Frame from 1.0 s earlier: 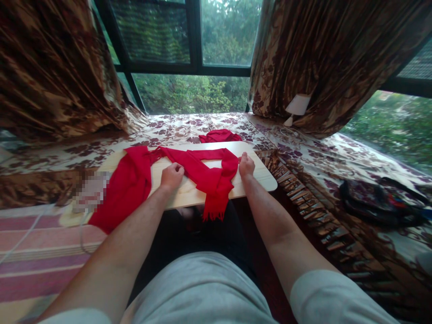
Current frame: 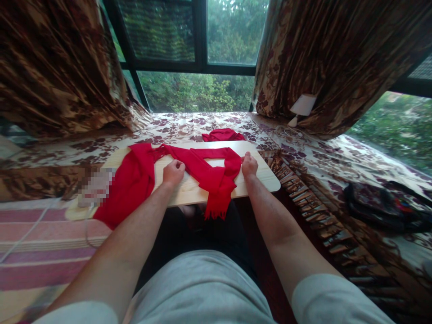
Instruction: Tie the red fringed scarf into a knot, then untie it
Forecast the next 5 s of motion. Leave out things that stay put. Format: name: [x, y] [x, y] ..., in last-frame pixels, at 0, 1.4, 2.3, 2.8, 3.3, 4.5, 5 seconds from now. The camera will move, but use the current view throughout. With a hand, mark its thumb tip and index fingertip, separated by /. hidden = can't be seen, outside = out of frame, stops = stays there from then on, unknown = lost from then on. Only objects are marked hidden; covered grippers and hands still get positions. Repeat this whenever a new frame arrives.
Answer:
left hand: [182, 165]/[183, 167] [178, 143]/[179, 134] unknown
right hand: [249, 150]/[240, 159] [226, 163]/[228, 167] stops

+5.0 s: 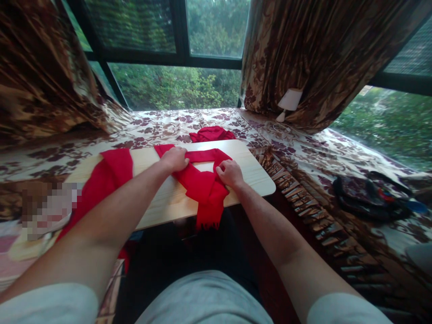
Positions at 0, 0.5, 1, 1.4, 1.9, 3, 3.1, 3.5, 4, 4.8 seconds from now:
red fringed scarf: [200, 183] [212, 183] [201, 177] [197, 183] [191, 180] stops
left hand: [189, 160]/[187, 154] [210, 191]/[211, 174] [196, 186]/[197, 167] [206, 192]/[201, 171] [164, 170]/[157, 157] [171, 175]/[170, 171] [171, 176]/[170, 171] [171, 175]/[168, 169] [175, 177]/[175, 170] [177, 179]/[178, 174]
right hand: [218, 167]/[220, 171] [218, 164]/[220, 155] [216, 166]/[217, 160] [197, 182]/[197, 170] [222, 161]/[232, 153] [221, 167]/[227, 160] [220, 167]/[226, 161] [219, 167]/[223, 164] [212, 170]/[212, 168] [200, 176]/[200, 170]

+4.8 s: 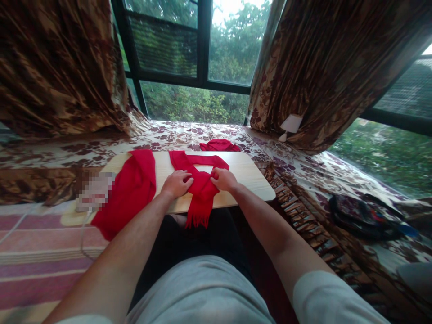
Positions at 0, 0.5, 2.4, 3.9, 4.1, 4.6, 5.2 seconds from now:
red fringed scarf: [202, 182] [202, 178] [191, 177] [196, 193] [197, 201] [194, 188] [194, 183]
right hand: [211, 178]/[211, 173] [203, 165]/[205, 168] [195, 200]/[181, 199] [190, 196]/[178, 179] [190, 193]/[180, 177] [194, 183]/[185, 170] [190, 180]/[186, 168]

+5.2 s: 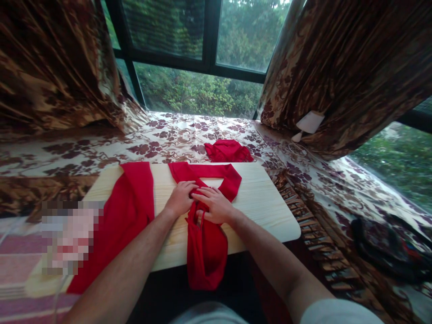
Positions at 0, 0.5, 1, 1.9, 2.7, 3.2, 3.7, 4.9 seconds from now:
red fringed scarf: [201, 209] [201, 209] [202, 207] [204, 193] [202, 196] [200, 197] [201, 197] [201, 201]
right hand: [197, 214]/[191, 196] [195, 213]/[193, 192] [195, 215]/[194, 188] [202, 199]/[212, 191] [209, 196]/[213, 194] stops

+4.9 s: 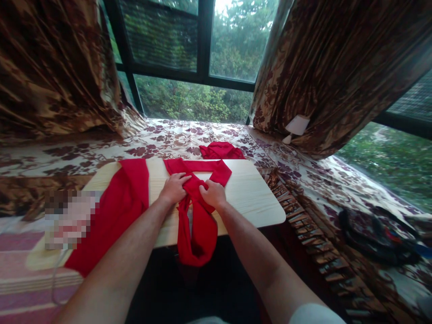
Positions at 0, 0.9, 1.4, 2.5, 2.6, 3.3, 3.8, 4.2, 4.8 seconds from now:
red fringed scarf: [194, 191] [199, 192] [198, 194] [196, 198] [195, 198] [200, 184] [205, 177] [202, 178] [198, 185]
left hand: [187, 185]/[191, 176] [186, 185]/[190, 175] [186, 185]/[190, 176] [192, 189]/[196, 181] [194, 189]/[197, 183] [193, 185]/[194, 184] [189, 182]/[191, 179] [188, 182]/[190, 181] [187, 185]/[190, 184]
right hand: [202, 185]/[205, 187] [210, 198]/[211, 198] [211, 199]/[211, 201] [211, 202]/[199, 196] [207, 202]/[201, 198] [220, 172]/[220, 173] [257, 163]/[256, 159] [228, 175]/[227, 166] [208, 192]/[195, 175]

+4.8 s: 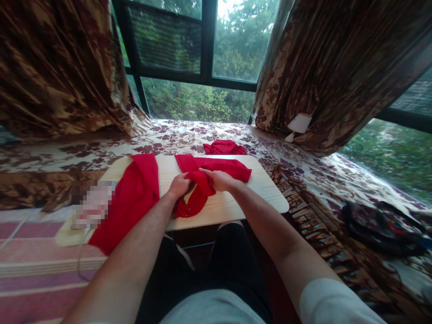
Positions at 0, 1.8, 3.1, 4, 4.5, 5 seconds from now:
red fringed scarf: [204, 178] [209, 165] [201, 174] stops
right hand: [214, 184]/[201, 168] [205, 190]/[201, 177] [208, 190]/[204, 182] [206, 196]/[201, 193] [201, 197]/[204, 196] unknown

